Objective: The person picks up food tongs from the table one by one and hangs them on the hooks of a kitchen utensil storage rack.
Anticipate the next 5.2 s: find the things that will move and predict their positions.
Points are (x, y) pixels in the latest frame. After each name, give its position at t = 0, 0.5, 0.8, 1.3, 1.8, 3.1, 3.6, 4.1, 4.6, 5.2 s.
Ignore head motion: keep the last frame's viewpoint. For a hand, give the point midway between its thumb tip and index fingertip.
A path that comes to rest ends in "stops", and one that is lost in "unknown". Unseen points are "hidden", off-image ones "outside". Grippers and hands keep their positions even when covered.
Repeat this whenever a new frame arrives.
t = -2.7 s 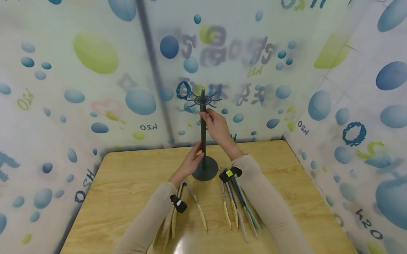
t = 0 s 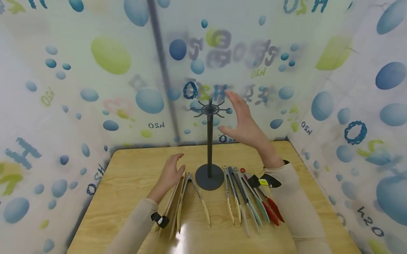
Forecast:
pale pink plastic tongs: (170, 200) (170, 200) (170, 200) (168, 197) (167, 196) (171, 149) (174, 137) (180, 133) (185, 132) (192, 133)
left hand: (181, 160) (168, 180) (165, 184) (163, 187) (162, 186) (165, 147) (169, 136) (175, 132) (178, 133) (185, 135)
right hand: (218, 109) (202, 109) stops

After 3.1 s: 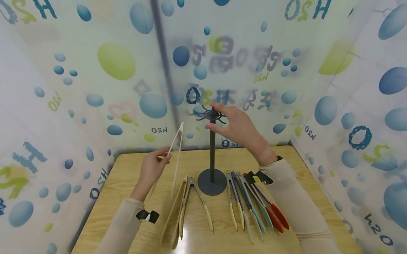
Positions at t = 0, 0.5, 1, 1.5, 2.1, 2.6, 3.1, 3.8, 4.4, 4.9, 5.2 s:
pale pink plastic tongs: (174, 152) (177, 140) (183, 136) (188, 136) (195, 137) (198, 139) (198, 138) (200, 137) stops
left hand: (168, 151) (172, 140) (178, 136) (181, 137) (187, 139) (191, 140) (192, 142) (194, 143) (183, 153) (176, 186) (174, 194)

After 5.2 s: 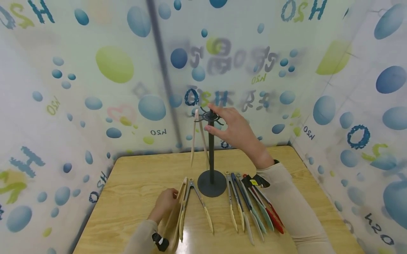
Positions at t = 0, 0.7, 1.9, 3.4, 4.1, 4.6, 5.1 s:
beige plastic tongs: (177, 210) (175, 210) (171, 170) (193, 145) (198, 145) (199, 144) (199, 141)
left hand: (173, 196) (173, 197) (168, 159) (187, 141) (193, 146) (194, 150) (189, 164)

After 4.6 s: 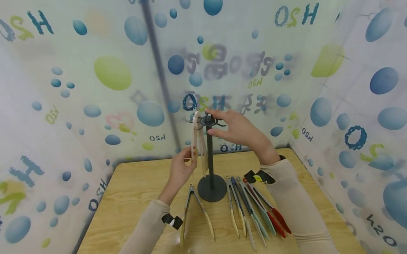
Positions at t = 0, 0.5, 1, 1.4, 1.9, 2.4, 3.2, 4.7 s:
steel tongs with cream-yellow tips: (195, 210) (195, 210) (195, 210) (195, 210) (196, 210) (196, 210) (197, 211) (190, 168)
left hand: (192, 154) (188, 168) (189, 177) (189, 188) (195, 197) (196, 198) (197, 200) (190, 164)

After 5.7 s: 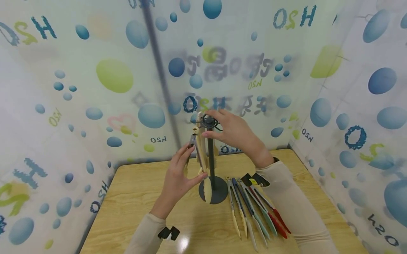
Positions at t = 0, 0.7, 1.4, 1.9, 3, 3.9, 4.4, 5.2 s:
steel tongs with cream-yellow tips: (198, 162) (200, 158) (202, 155) (201, 155) (207, 153) stops
left hand: (197, 162) (197, 158) (196, 155) (196, 154) (203, 123) (206, 122) (208, 121) (209, 121)
right hand: (201, 123) (199, 124) (201, 126) (205, 121) (206, 123) (207, 120) stops

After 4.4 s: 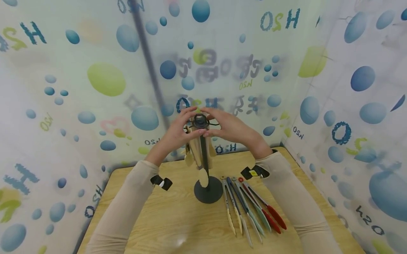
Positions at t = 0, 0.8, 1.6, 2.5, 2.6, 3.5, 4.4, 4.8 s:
steel tongs with red tips: (264, 207) (264, 207) (264, 207) (264, 207) (264, 205) (265, 204) (254, 167) (238, 144)
left hand: (199, 121) (201, 121) (205, 126) (206, 126) stops
right hand: (199, 121) (200, 121) (228, 142) (246, 185) (246, 187) (248, 186) (243, 152) (230, 132)

